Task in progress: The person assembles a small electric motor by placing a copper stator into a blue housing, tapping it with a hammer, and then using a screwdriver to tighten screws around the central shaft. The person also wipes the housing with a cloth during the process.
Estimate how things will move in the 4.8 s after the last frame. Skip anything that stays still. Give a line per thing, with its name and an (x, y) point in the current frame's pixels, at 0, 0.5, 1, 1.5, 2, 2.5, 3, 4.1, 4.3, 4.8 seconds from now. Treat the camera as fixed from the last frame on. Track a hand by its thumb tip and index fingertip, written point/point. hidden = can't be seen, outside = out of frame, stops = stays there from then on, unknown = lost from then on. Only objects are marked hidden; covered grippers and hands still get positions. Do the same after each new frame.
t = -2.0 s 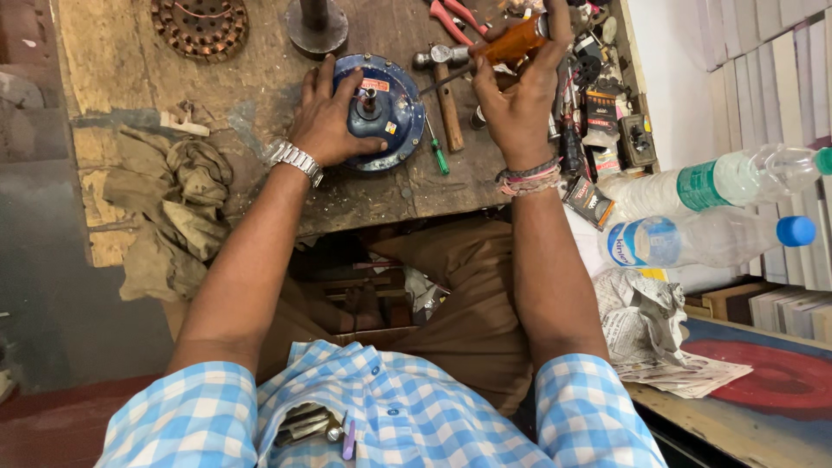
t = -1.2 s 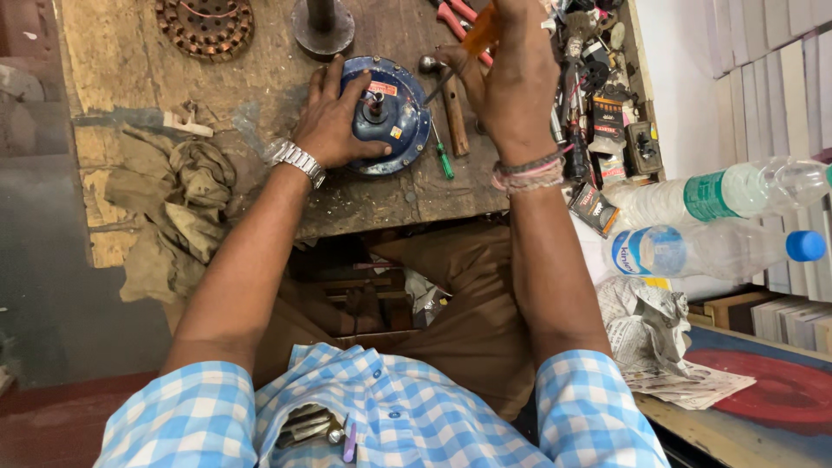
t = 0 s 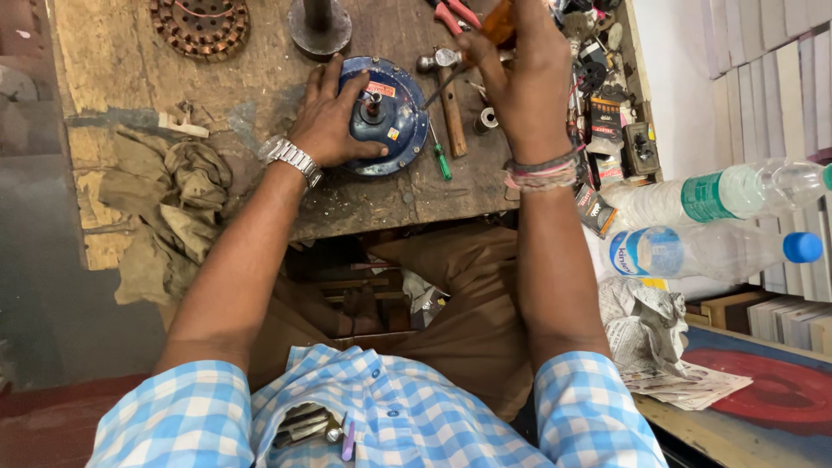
orange-handled screwdriver: (481, 47) (478, 47) (483, 48) (505, 62) (458, 93) stops
left hand: (380, 161)/(365, 76) (379, 161)/(365, 76) (379, 162)/(364, 77) (377, 160)/(363, 75) (365, 167)/(358, 81) (373, 154)/(357, 75) (381, 120)/(336, 74) (391, 121)/(346, 90) (393, 120)/(348, 90) (398, 119)/(353, 92)
right hand: (461, 37)/outside (473, 47)/outside (467, 34)/outside (491, 59)/(535, 30) (459, 134)/(458, 128) (432, 106)/(430, 99) (462, 114)/(464, 99) (455, 145)/(453, 126) (448, 142)/(446, 125) (438, 136)/(434, 123)

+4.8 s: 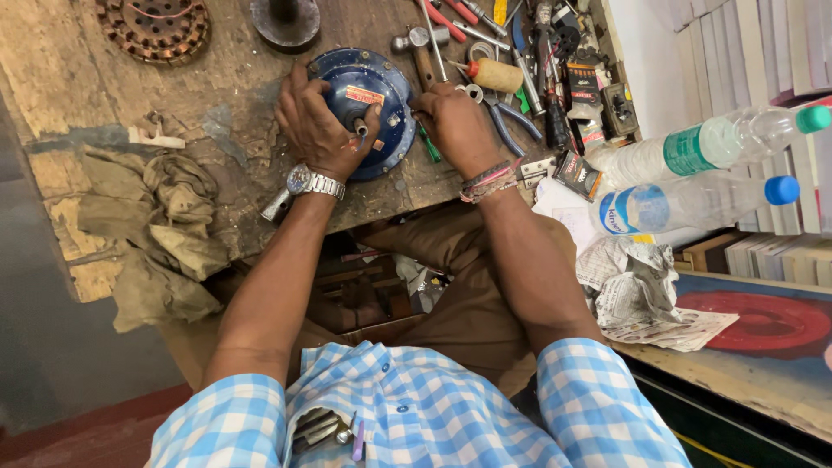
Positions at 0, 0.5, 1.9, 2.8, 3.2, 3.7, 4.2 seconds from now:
left hand: (375, 104)/(326, 82) (375, 96)/(326, 66) (368, 90)/(317, 72) (369, 87)/(314, 66) (364, 89)/(310, 69) (349, 123)/(267, 48) (349, 110)/(293, 53)
right hand: (418, 118)/(413, 105) (418, 107)/(412, 100) (400, 99)/(408, 95) (405, 98)/(406, 90) (432, 89)/(442, 69) (453, 98)/(456, 94) (448, 112)/(468, 75)

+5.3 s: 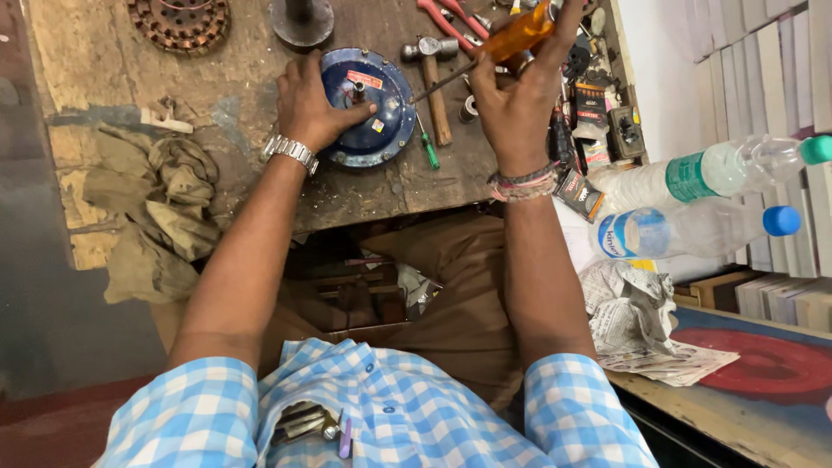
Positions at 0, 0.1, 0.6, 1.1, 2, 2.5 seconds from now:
orange-handled screwdriver: (486, 57) (482, 60) (479, 56) (441, 47) stops
right hand: (484, 57)/(567, 2) (480, 61)/(558, 8) (481, 50)/outside (423, 31)/outside (451, 40)/outside (454, 40)/outside

